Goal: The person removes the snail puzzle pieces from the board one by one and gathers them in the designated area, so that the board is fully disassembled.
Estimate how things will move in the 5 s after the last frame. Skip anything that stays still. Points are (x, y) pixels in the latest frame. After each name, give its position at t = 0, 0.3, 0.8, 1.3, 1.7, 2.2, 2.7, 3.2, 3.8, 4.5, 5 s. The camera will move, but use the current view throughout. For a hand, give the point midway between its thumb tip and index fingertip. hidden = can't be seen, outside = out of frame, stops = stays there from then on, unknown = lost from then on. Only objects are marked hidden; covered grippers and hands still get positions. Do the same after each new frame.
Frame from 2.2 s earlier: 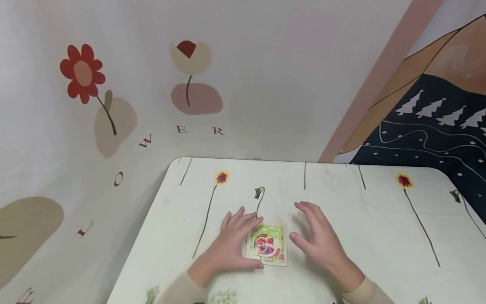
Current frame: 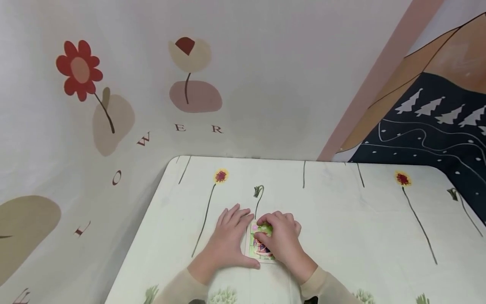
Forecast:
green corner puzzle piece with pink flower: (256, 227) (255, 228) (254, 231) (275, 220) (291, 218) stops
right hand: (249, 231) (248, 231) (249, 233) (270, 221) (286, 219) (289, 221) (282, 220) (259, 231) (258, 230) (258, 229) (255, 232)

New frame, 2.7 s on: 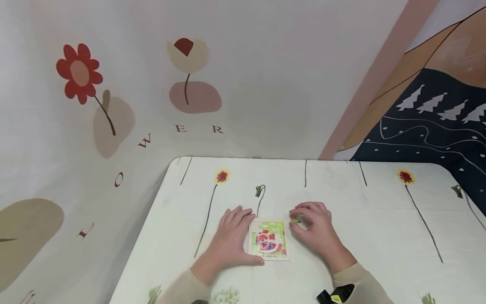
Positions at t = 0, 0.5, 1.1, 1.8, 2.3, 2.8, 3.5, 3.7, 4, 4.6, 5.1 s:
green edge puzzle piece with red spot: (268, 225) (268, 225) (267, 226) (266, 227) (265, 228) (274, 221) (305, 217) (309, 218) (309, 218) (309, 218) hidden
right hand: (284, 220) (261, 231) (260, 230) (260, 229) (257, 232) (269, 225) (299, 222) (303, 221) (304, 222) (305, 219) (279, 224)

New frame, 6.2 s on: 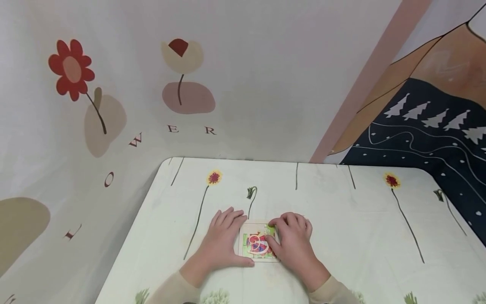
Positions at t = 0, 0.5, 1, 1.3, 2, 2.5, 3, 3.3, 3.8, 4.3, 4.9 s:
green corner puzzle piece: (271, 229) (271, 228) (270, 229) (270, 228) (271, 227) (280, 223) (296, 220) (309, 220) (317, 221) stops
right hand: (260, 232) (260, 232) (258, 232) (259, 232) (262, 229) (271, 226) (289, 224) (302, 223) (310, 224) stops

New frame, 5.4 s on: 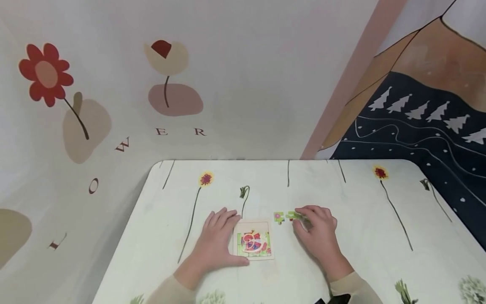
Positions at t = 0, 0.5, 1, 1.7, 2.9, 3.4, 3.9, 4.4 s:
green and red edge puzzle piece: (244, 238) (244, 238) (245, 239) (245, 238) (245, 238) (253, 233) (266, 231) (282, 230)
right hand: (288, 217) (248, 229) (236, 239) (235, 241) (234, 239) (244, 234) (257, 232) (273, 233)

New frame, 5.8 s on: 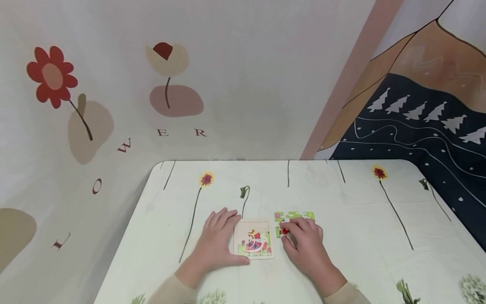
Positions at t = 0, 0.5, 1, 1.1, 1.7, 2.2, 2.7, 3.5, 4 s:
right hand: (275, 233) (266, 233) (250, 235) (245, 235) stops

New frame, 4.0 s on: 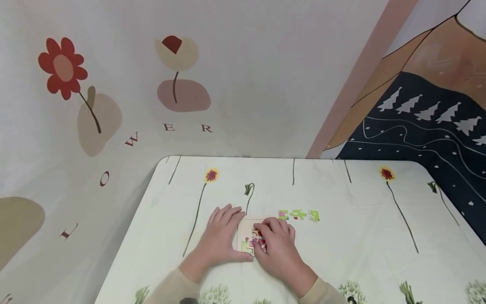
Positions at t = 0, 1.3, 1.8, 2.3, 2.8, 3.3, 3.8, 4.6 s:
red and purple snail shell puzzle piece: (257, 235) (259, 234) (258, 234) (257, 236) (257, 238) (259, 239) (266, 237) (301, 230)
right hand: (248, 234) (247, 234) (247, 234) (245, 236) (245, 237) (244, 239) (255, 239) (290, 233)

